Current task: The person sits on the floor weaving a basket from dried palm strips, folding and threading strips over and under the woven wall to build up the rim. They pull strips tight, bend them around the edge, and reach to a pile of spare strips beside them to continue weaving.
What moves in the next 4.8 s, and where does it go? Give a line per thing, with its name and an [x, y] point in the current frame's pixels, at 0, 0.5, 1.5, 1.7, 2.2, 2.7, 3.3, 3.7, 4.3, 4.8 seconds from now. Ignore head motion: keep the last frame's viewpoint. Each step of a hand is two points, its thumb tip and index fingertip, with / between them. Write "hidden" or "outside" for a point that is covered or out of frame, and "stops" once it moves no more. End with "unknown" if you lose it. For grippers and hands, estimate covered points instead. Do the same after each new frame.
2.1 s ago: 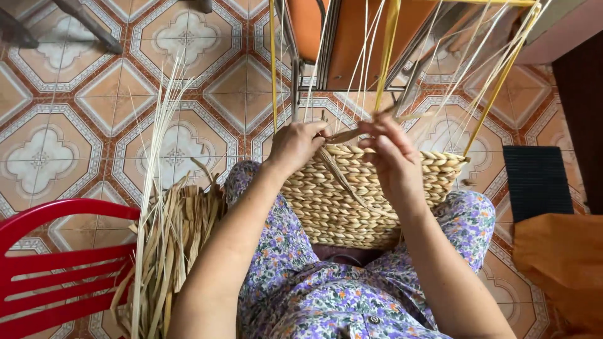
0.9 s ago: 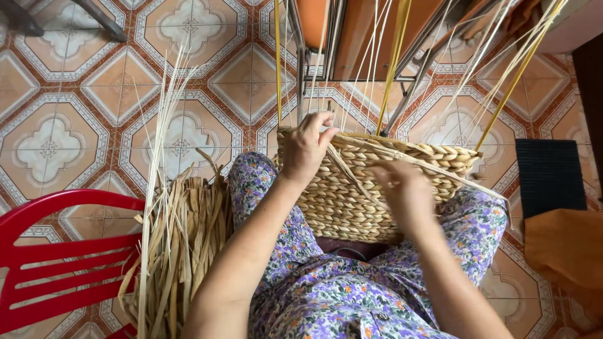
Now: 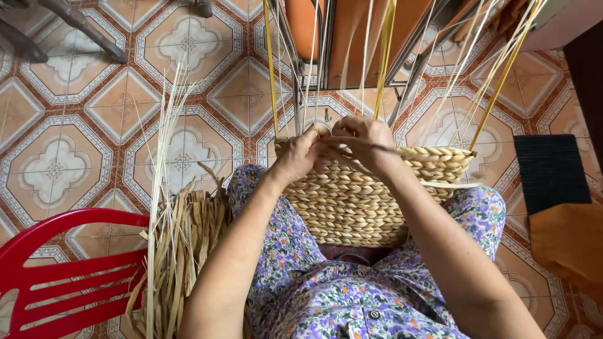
long pale palm strip: [424, 183] [366, 182] [460, 151] [447, 91] [448, 99] [460, 111] [452, 181] [477, 150] [412, 180] [390, 209]
tan tapered palm strip: [367, 144] [360, 141] [369, 141] [370, 106] [366, 140] [395, 190] [396, 192] [373, 166] [416, 115] [395, 148]
left hand: [324, 142]/[328, 139] [338, 145]/[341, 142] [350, 143]/[347, 145] [344, 136]/[337, 140] [349, 138]/[352, 139] [351, 134]/[350, 132] [351, 137]/[348, 134] [352, 134]/[350, 131] [351, 137]/[345, 137] [349, 139]/[349, 136]
right hand: [339, 136]/[343, 132] [361, 153]/[363, 133] [376, 140]/[378, 134] [365, 147]/[363, 139] [379, 149]/[370, 148] [373, 147]/[391, 150] [459, 183]/[471, 181] [373, 181]/[384, 166] [394, 186]/[401, 181] [374, 152]/[366, 142]

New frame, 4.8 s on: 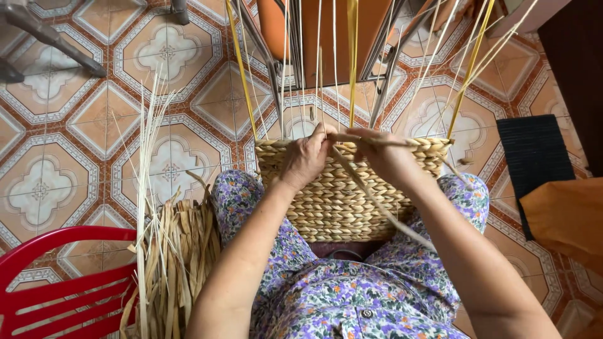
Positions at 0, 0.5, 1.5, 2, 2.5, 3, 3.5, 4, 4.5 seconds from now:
woven basket with yellow wire frame: [347, 189] [345, 189] [348, 189] [345, 191] [346, 191] [346, 191] [343, 192] [339, 190] [333, 182]
long pale palm strip: [377, 202] [375, 180] [455, 148] [382, 54] [343, 61] [363, 96] [409, 161] [406, 154] [418, 148]
tan tapered palm strip: [377, 141] [370, 142] [362, 142] [366, 155] [369, 167] [372, 178] [371, 167] [379, 167] [378, 158]
left hand: [331, 136]/[330, 133] [335, 135]/[339, 137] [351, 141]/[348, 136] [336, 140]/[333, 141] [344, 132]/[348, 132] [347, 138]/[344, 135] [333, 130]/[332, 124] outside outside
right hand: [356, 147]/[348, 137] [359, 144]/[357, 136] [364, 141]/[368, 134] [334, 129]/[333, 122] [359, 123]/[363, 108] [367, 150]/[369, 144] [417, 161]/[423, 158] [467, 160]/[469, 159] [351, 150]/[358, 130]

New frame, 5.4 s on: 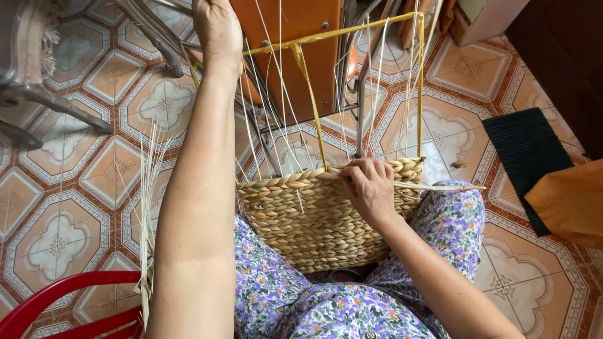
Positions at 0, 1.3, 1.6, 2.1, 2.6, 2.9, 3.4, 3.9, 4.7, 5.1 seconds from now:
long pale palm strip: [410, 186] [403, 175] [404, 176] [364, 148] [365, 189] [388, 215] [388, 185] [428, 208] [430, 181] [406, 165]
tan tapered palm strip: hidden [356, 170] [404, 193] [344, 181] [357, 158] [363, 166] [353, 169] hidden hidden [361, 180]
left hand: outside [311, 147]/[319, 141] [317, 179]/[341, 158] [329, 168]/[329, 166] [333, 156]/[334, 158] [341, 160]/[345, 156] [339, 156]/[343, 157] [338, 165]/[343, 162] [350, 157]/[353, 154] [351, 153]/[350, 150]
right hand: [342, 179]/[345, 170] [359, 185]/[356, 173] [344, 182]/[346, 166] [346, 174]/[343, 165] [349, 171]/[346, 162] [369, 166]/[378, 159] [356, 179]/[356, 168] [352, 157]/[354, 143] [364, 164]/[370, 159] [372, 188]/[377, 182]

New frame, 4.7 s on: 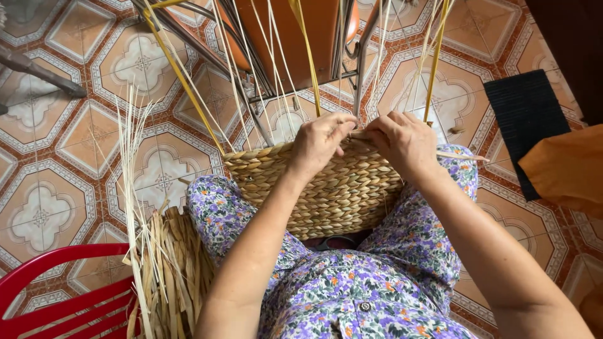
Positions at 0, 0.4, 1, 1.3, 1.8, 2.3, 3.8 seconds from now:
long pale palm strip: [438, 153] [413, 137] [380, 138] [384, 161] [401, 178] [434, 194] [423, 197]
tan tapered palm strip: hidden [363, 154] [396, 147] [413, 143] [382, 135] [409, 130] [410, 140]
left hand: [353, 130]/[355, 126] [353, 125]/[352, 121] [359, 136]/[361, 131] [362, 128]/[362, 133] [360, 130]/[364, 124] [350, 162]/[359, 145] [212, 211]/[210, 210]
right hand: [367, 137]/[374, 131] [375, 162]/[381, 156] [374, 130]/[377, 121] [384, 142]/[380, 131] [397, 135]/[405, 133] [382, 148]/[384, 132] [393, 149]/[393, 139]

